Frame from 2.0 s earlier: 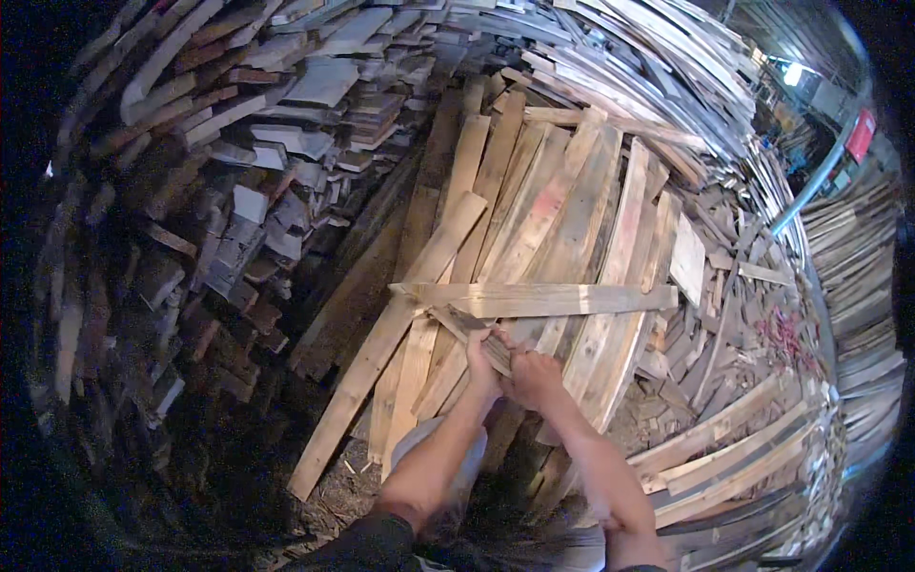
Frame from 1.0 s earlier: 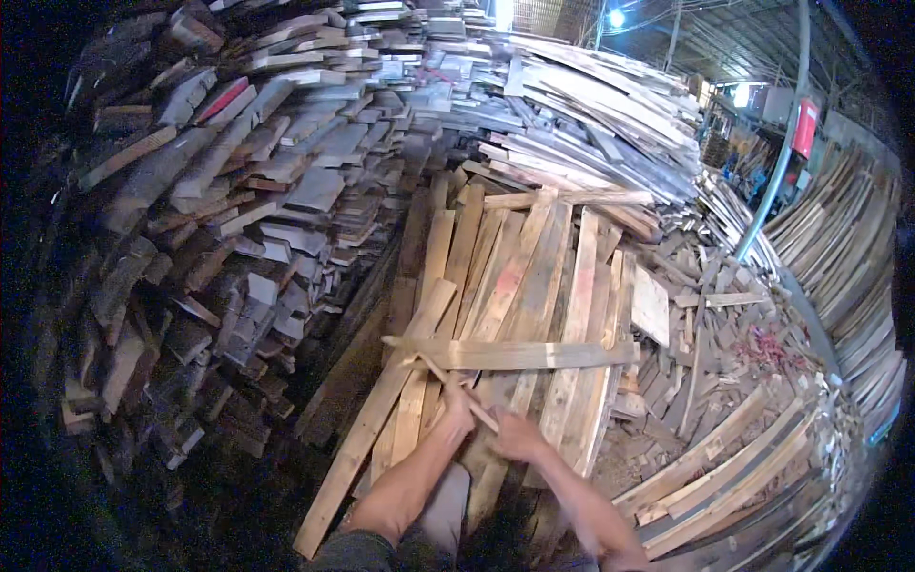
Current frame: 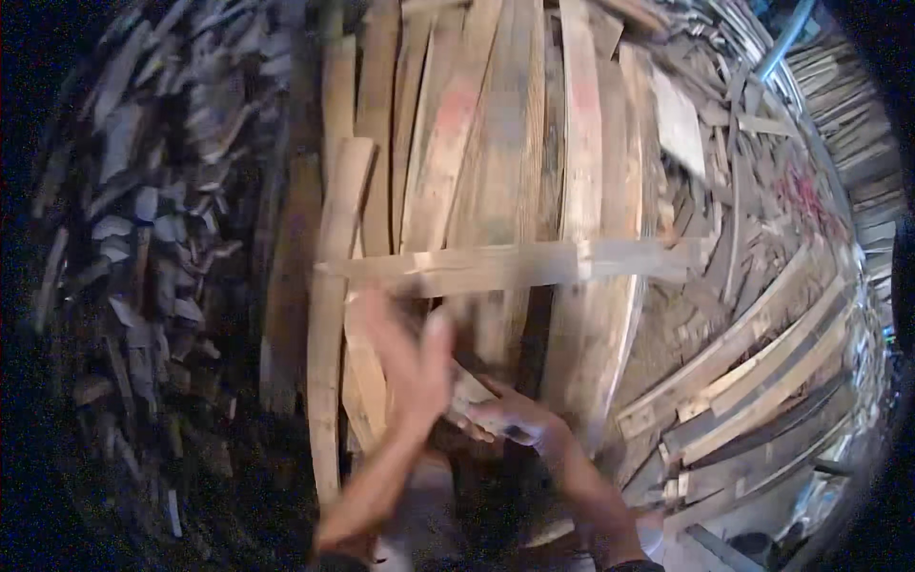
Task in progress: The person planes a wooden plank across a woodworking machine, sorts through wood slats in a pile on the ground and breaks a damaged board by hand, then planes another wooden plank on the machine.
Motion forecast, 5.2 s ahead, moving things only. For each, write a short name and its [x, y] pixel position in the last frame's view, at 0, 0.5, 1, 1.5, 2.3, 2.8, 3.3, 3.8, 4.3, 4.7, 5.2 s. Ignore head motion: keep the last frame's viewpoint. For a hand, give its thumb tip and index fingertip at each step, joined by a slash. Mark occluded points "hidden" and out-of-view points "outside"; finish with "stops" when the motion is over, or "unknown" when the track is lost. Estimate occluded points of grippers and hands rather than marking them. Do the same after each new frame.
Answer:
pale wooden plank: [515, 266] [568, 271] [639, 327] [612, 411] [704, 482] [757, 353] [733, 347] [726, 358] [736, 372] [726, 388] [716, 390]
light brown wooden plank: hidden hidden [732, 350] [732, 350] [732, 350] [732, 350] [719, 353] [722, 361] [729, 371] [719, 389] [710, 392]
grey weathered plank: [765, 372] [765, 372] [765, 372] [765, 372] [765, 372] [765, 372] [765, 372] [765, 372] [765, 372] [762, 378] [755, 430]
short wooden slat: [446, 379] [444, 373] [496, 416] [572, 391] hidden hidden hidden hidden hidden hidden hidden
left hand: [464, 317]/[414, 280] [533, 303]/[539, 245] [572, 357]/[569, 313] [635, 442]/[641, 424] [598, 362]/[596, 319] [597, 366]/[592, 325] [607, 375]/[596, 327] [622, 388]/[620, 354] [656, 408]/[652, 436] [626, 438]/[628, 471] [621, 442]/[623, 473]
right hand: [467, 406]/[454, 405] [452, 417]/[451, 397] [516, 426]/[526, 407] [607, 440]/[683, 415] [704, 496]/[692, 499] [780, 446]/[790, 449] [642, 384]/[671, 402] [654, 392]/[683, 397] [684, 423]/[703, 428] [672, 430]/[697, 432] [698, 476]/[702, 470]

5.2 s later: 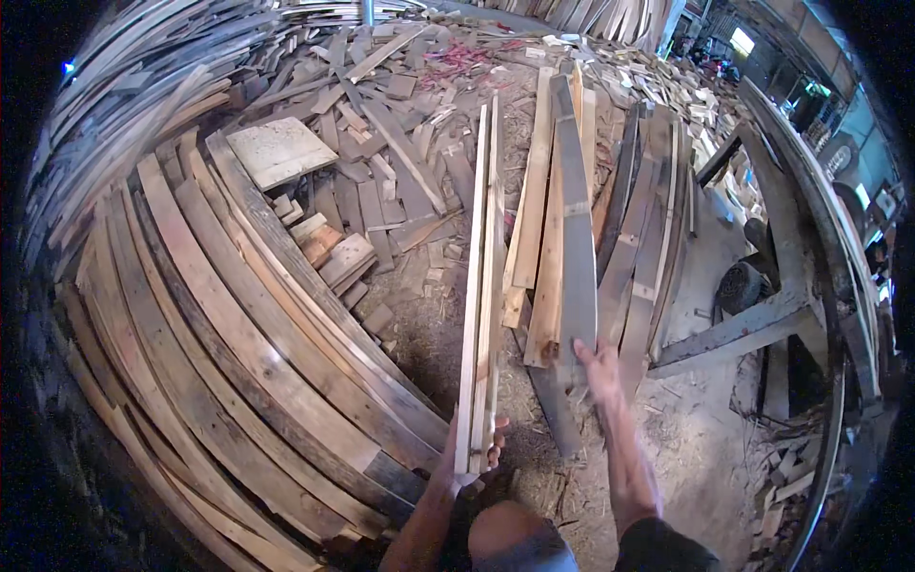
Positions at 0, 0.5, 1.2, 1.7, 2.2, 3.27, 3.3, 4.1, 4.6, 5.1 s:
pale wooden plank: [473, 286] [485, 291] [511, 223] [667, 558] hidden hidden hidden hidden hidden hidden
grey weathered plank: [578, 250] [512, 284] [543, 183] [898, 294] hidden hidden hidden hidden hidden hidden
left hand: [462, 410]/[504, 423] [482, 401]/[513, 400] [522, 355]/[491, 362] unknown
right hand: [576, 344]/[579, 333] [519, 406]/[528, 393] [510, 326]/[501, 331] unknown

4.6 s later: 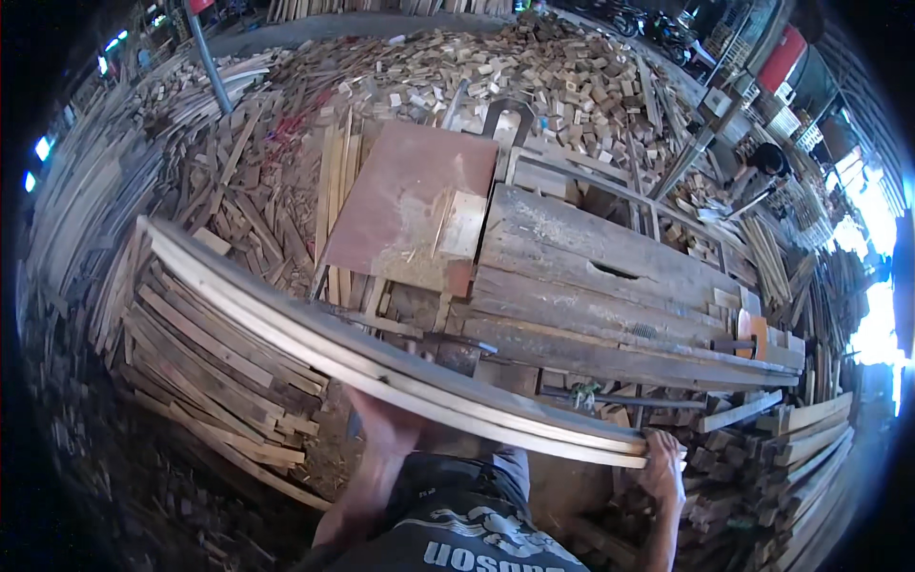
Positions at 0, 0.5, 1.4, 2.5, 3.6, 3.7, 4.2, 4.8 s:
pale wooden plank: [393, 393] [555, 267] [615, 258] stops
light brown wooden plank: [397, 378] [557, 257] [615, 252] stops
grey weathered plank: [403, 360] [558, 249] [615, 246] stops
left hand: [344, 372]/[386, 345] [524, 258]/[556, 244] [605, 273]/[611, 248] [614, 269]/[606, 247] [611, 251]/[600, 249] stops
right hand: [635, 464]/[646, 438] [718, 332]/[720, 305] [677, 275]/[692, 262] [681, 272]/[680, 270] stops

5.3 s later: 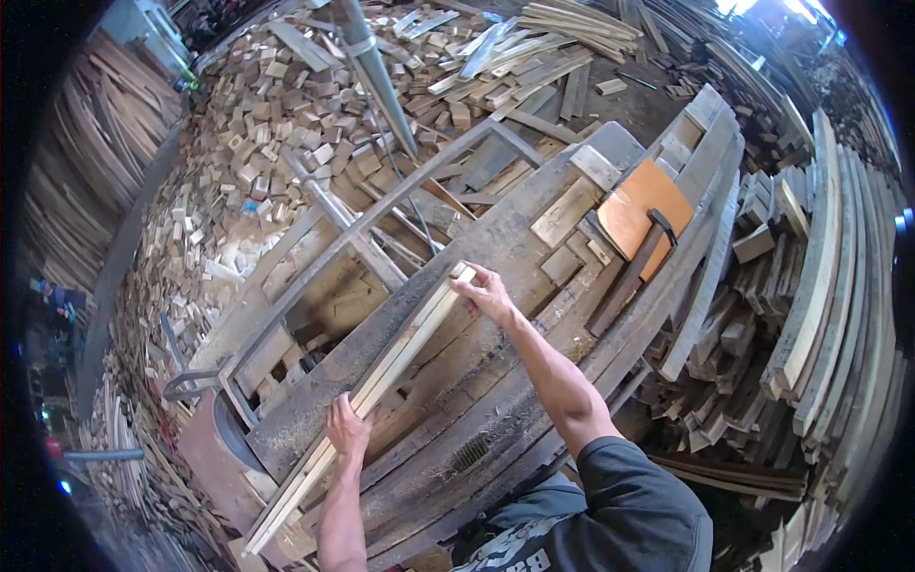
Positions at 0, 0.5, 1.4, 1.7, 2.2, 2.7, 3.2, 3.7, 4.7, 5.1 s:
pale wooden plank: [366, 405] [418, 374] [437, 380] [428, 383] [436, 370] [441, 364] [446, 368] [445, 361] [442, 367] [412, 396]
left hand: [376, 408]/[348, 394] [424, 400]/[412, 372] [475, 365]/[452, 336] [431, 359]/[417, 359] [410, 388]/[386, 399] [404, 389]/[379, 401] [410, 393]/[388, 403] [405, 398]/[380, 406] [398, 396]/[380, 407] [430, 382]/[409, 398]
right hand: [457, 280]/[463, 260] [516, 386]/[525, 358] [518, 390]/[522, 380] [524, 384]/[528, 375] [518, 391]/[524, 383] [517, 391]/[523, 383] [516, 390]/[521, 385] [513, 393]/[520, 385] [493, 337]/[502, 305] [513, 317]/[522, 286]

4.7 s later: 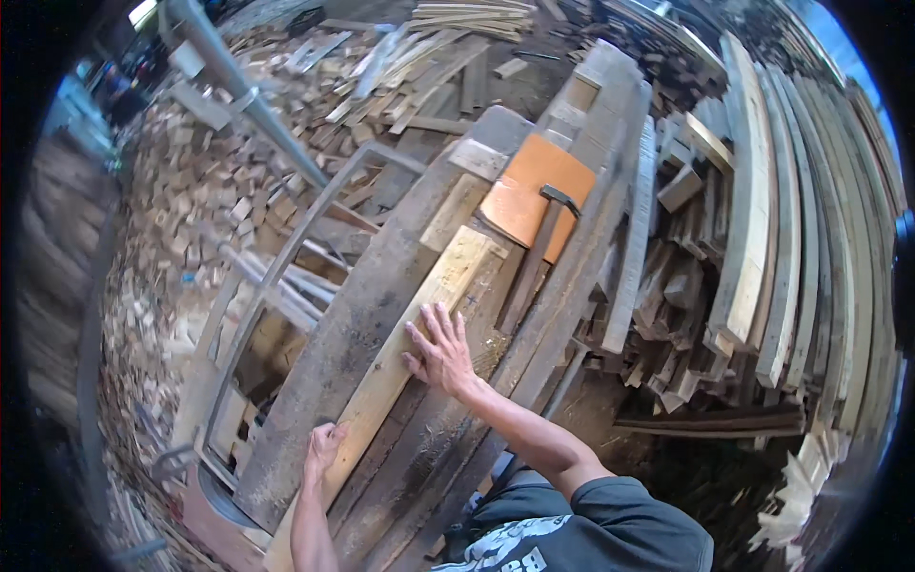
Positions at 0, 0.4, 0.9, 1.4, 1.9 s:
pale wooden plank: [376, 393] [359, 425] [357, 430] [341, 440] [333, 467]
left hand: [347, 428]/[336, 440] [367, 409]/[357, 427] [358, 410]/[336, 405] [326, 470]/[301, 465] [326, 472]/[302, 468]
right hand: [411, 356]/[412, 323] [431, 331]/[434, 298] [441, 316]/[442, 285] [431, 359]/[424, 328] [419, 467]/[418, 454]

